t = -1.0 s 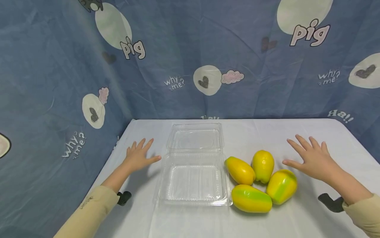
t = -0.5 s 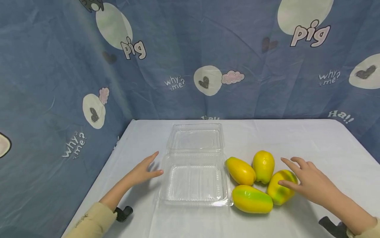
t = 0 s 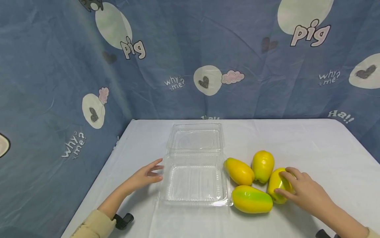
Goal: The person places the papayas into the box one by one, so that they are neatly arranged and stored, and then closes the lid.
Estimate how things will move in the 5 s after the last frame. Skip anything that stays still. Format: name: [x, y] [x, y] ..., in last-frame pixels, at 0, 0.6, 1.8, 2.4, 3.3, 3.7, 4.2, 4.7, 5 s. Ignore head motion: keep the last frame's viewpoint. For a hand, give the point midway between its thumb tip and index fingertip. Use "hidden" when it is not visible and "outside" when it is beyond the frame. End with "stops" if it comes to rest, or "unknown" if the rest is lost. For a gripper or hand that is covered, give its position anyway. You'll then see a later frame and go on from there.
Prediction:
yellow-green papaya: [280, 186] [283, 180] [293, 170] [288, 155] [255, 147] [243, 148] [230, 153] [222, 158] [220, 159]
right hand: [269, 183] [271, 180] [292, 166] [286, 152] [255, 144] [243, 144] [230, 148] [222, 152] [219, 154]

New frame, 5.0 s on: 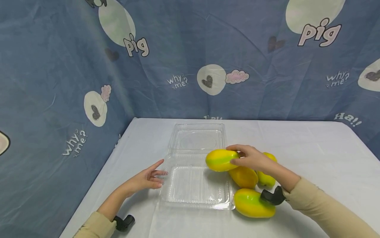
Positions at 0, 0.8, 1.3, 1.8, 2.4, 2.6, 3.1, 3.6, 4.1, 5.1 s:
yellow-green papaya: [223, 161] [214, 166] stops
yellow-green papaya: [254, 204] [254, 204] [254, 204] [254, 204] [254, 204] [254, 204] [254, 204] [254, 204] [255, 202] [258, 196]
right hand: [222, 155] [212, 161] [211, 162] [211, 161] [217, 155] [225, 156] [246, 175] [252, 198] [252, 201] [259, 193]

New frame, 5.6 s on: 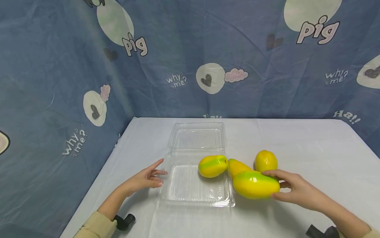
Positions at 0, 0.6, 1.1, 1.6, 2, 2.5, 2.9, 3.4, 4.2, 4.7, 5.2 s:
yellow-green papaya: [256, 185] [244, 183] [234, 185] [225, 185] [219, 186] [216, 187] stops
right hand: [259, 183] [248, 181] [237, 181] [227, 181] [219, 183] [214, 184] [212, 185] [211, 186] [223, 177] [250, 168] [257, 169]

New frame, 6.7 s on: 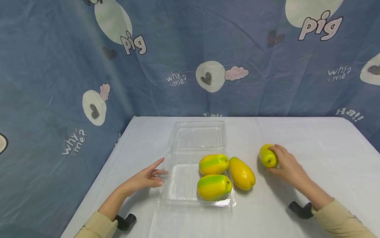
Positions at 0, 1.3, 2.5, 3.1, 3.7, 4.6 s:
yellow papaya: [268, 156] [265, 153] [232, 153] [212, 159] [195, 170] [184, 186]
right hand: [262, 158] [265, 148] [234, 148] [214, 156] [195, 167] [180, 183]

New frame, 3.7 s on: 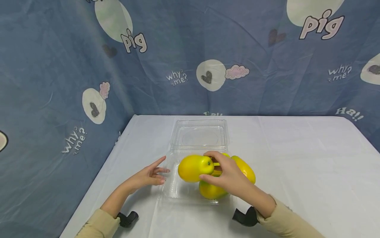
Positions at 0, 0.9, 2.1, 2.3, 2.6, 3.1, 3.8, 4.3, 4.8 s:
yellow papaya: [196, 169] [185, 185] [181, 186] [182, 186] [182, 186] [184, 185] [188, 187] stops
right hand: [195, 166] [181, 182] [180, 183] [182, 184] [184, 184] [185, 183] [219, 159] [231, 161] [232, 168]

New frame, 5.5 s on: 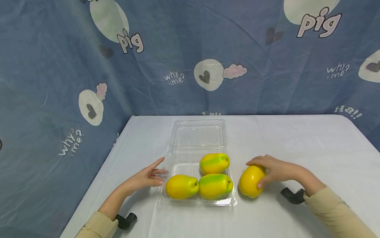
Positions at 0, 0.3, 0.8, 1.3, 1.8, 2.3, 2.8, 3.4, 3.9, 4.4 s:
orange-yellow papaya: [252, 181] [256, 183] [259, 183] [261, 160] [252, 149] [231, 147] [214, 150] [199, 159] [192, 165] [195, 167]
clear plastic hinged box: [198, 167] [198, 167] [198, 167] [199, 168] [205, 172] [207, 172] stops
right hand: [245, 175] [250, 179] [255, 176] [258, 156] [251, 144] [230, 142] [212, 144] [197, 152] [189, 159] [190, 162]

